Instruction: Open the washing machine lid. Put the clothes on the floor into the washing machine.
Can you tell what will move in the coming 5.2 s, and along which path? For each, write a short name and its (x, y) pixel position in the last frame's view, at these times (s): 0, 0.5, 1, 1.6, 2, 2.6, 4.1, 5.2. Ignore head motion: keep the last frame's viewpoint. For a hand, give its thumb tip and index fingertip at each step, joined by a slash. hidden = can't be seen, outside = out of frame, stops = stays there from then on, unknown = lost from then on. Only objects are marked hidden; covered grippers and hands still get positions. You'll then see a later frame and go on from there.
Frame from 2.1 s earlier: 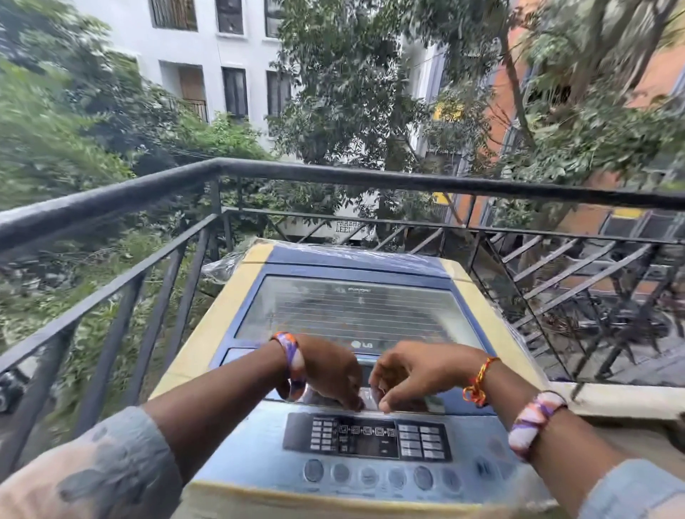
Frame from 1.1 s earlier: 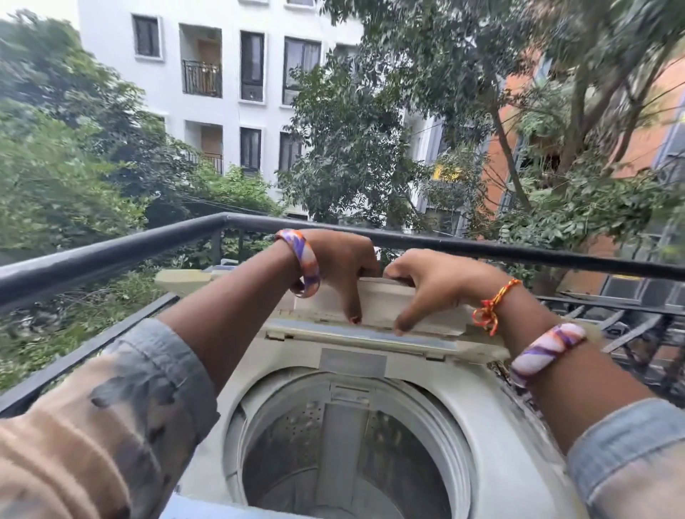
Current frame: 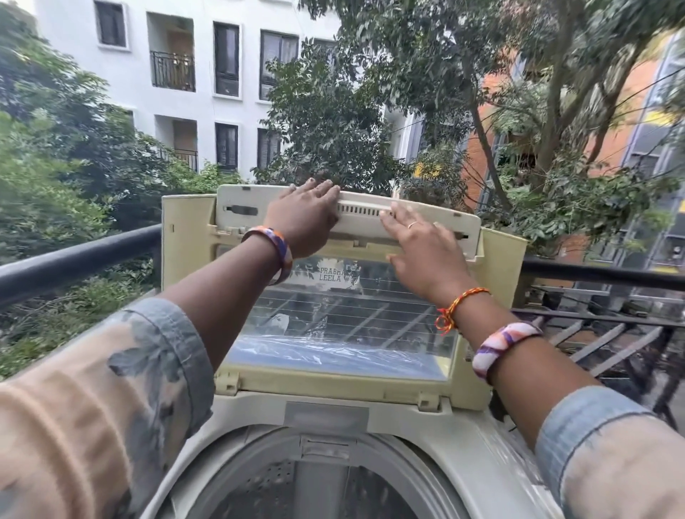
washing machine lid with glass window: (342, 289) (343, 290) (340, 298) (647, 447) stops
left hand: (333, 207)/(339, 182) (337, 209)/(339, 178) (335, 210)/(340, 179) (385, 281)/(389, 239) (648, 439)/(614, 406) outside outside outside
right hand: (392, 250)/(381, 203) (398, 256)/(387, 204) (397, 260)/(391, 205) (420, 293)/(417, 227) (624, 427)/(602, 357) outside outside outside

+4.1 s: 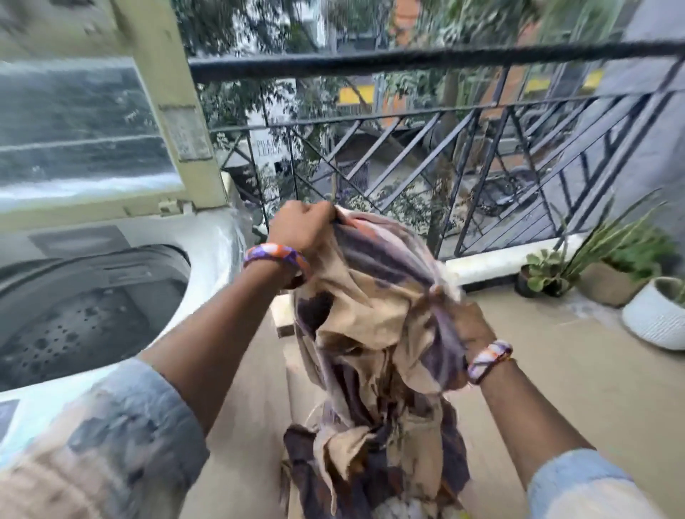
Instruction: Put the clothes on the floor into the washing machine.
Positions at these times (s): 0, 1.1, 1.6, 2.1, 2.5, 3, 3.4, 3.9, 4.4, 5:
purple, orange and beige patterned sheet: (375, 342) (282, 167) (199, 66) (29, 128) outside (165, 145) outside outside (50, 242) (79, 167)
left hand: (330, 200)/(329, 232) outside unknown
right hand: (413, 286)/(415, 284) (462, 58)/(487, 95) (270, 194)/(297, 140) (150, 71)/(147, 55) (65, 101)/(42, 35) (294, 289)/(351, 238) (353, 63)/(364, 77) (132, 95)/(134, 97) (146, 159)/(130, 118) (261, 252)/(290, 246)

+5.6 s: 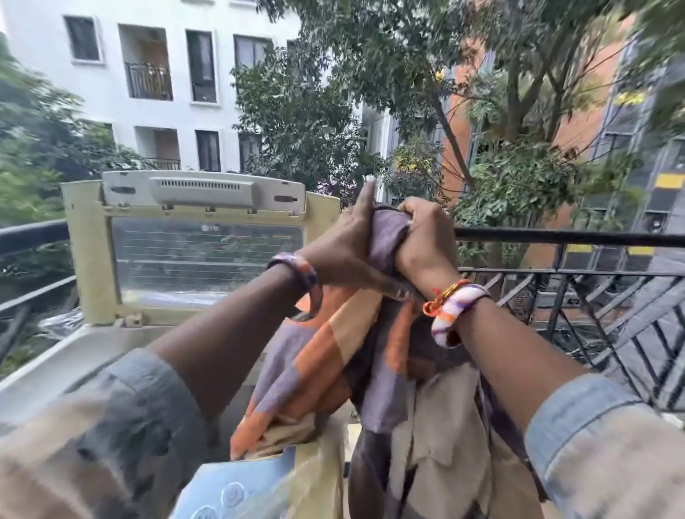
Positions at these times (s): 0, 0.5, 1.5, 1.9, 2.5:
purple, orange and beige patterned sheet: (380, 337) (354, 322) (316, 376) (314, 348) (305, 320)
left hand: (396, 298)/(368, 182) (367, 212)/(361, 186) (310, 323)/(296, 239) (297, 236)/(297, 234) (208, 363)/(212, 346)
right hand: (401, 215)/(402, 227) (360, 417)/(409, 344) (299, 267)/(305, 259) (326, 413)/(372, 308) (387, 281)/(385, 276)

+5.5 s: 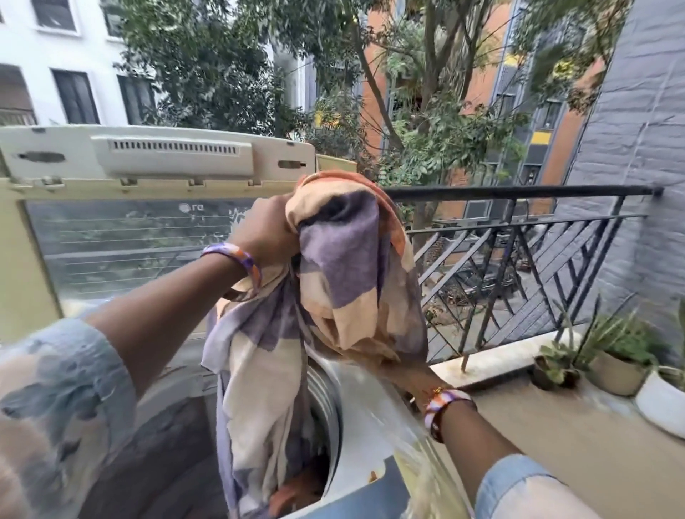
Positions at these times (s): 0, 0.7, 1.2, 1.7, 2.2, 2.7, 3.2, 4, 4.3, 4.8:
purple, orange and beige patterned sheet: (316, 310) (201, 357) (208, 496) (245, 487) stops
white sheet with brown print: hidden hidden hidden hidden outside outside outside outside outside (621, 469)
left hand: (309, 224)/(302, 216) (190, 309)/(186, 299) (167, 439)/(164, 410) (196, 406)/(195, 379) (353, 324)/(352, 304) (511, 434)/(501, 423) outside outside outside (550, 388)/(569, 394)
right hand: (404, 334)/(374, 363) (217, 312)/(224, 288) (240, 470)/(239, 456) (228, 395)/(229, 392) (350, 306)/(346, 304) (518, 419)/(515, 424) outside outside outside unknown

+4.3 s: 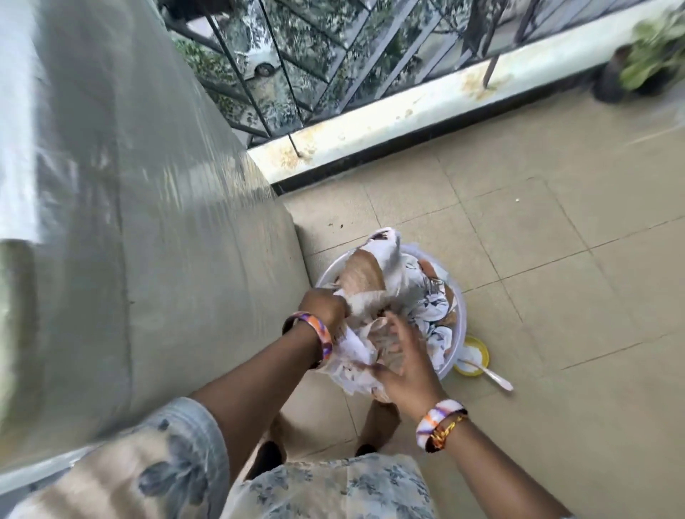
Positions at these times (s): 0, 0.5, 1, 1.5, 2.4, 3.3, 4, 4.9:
white sheet with brown print: (380, 310) (183, 455) hidden hidden hidden hidden outside hidden
left hand: (344, 306)/(343, 307) (271, 68)/(302, 84) unknown

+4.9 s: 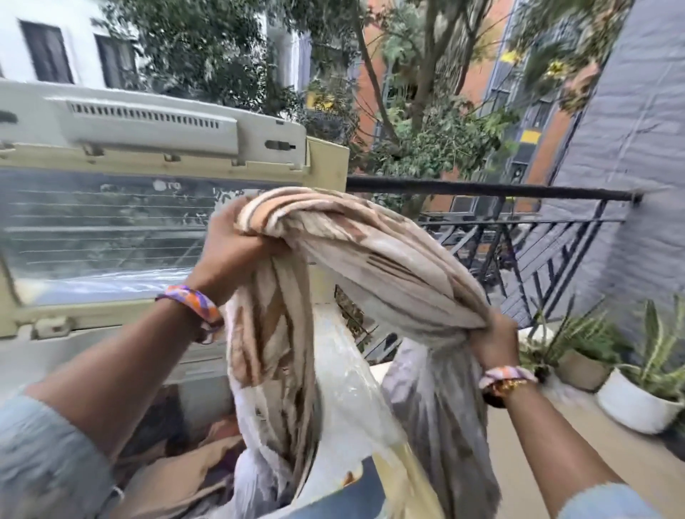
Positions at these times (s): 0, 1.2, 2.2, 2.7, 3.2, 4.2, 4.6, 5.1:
white sheet with brown print: (369, 273) (331, 377) (313, 412) (367, 413) (423, 433) (397, 369) (230, 409) (278, 435)
left hand: (298, 248)/(290, 206) (348, 331)/(365, 299) (285, 366)/(281, 312) (390, 351)/(338, 327) (439, 479)/(394, 391) (378, 362)/(371, 320) (109, 447)/(114, 401) (230, 409)/(223, 347)
right hand: (469, 308)/(468, 312) (399, 392)/(397, 391) (334, 379)/(325, 326) (403, 466)/(419, 380) (415, 401)/(424, 353) (426, 367)/(424, 336) (245, 373)/(229, 343) (263, 388)/(258, 343)

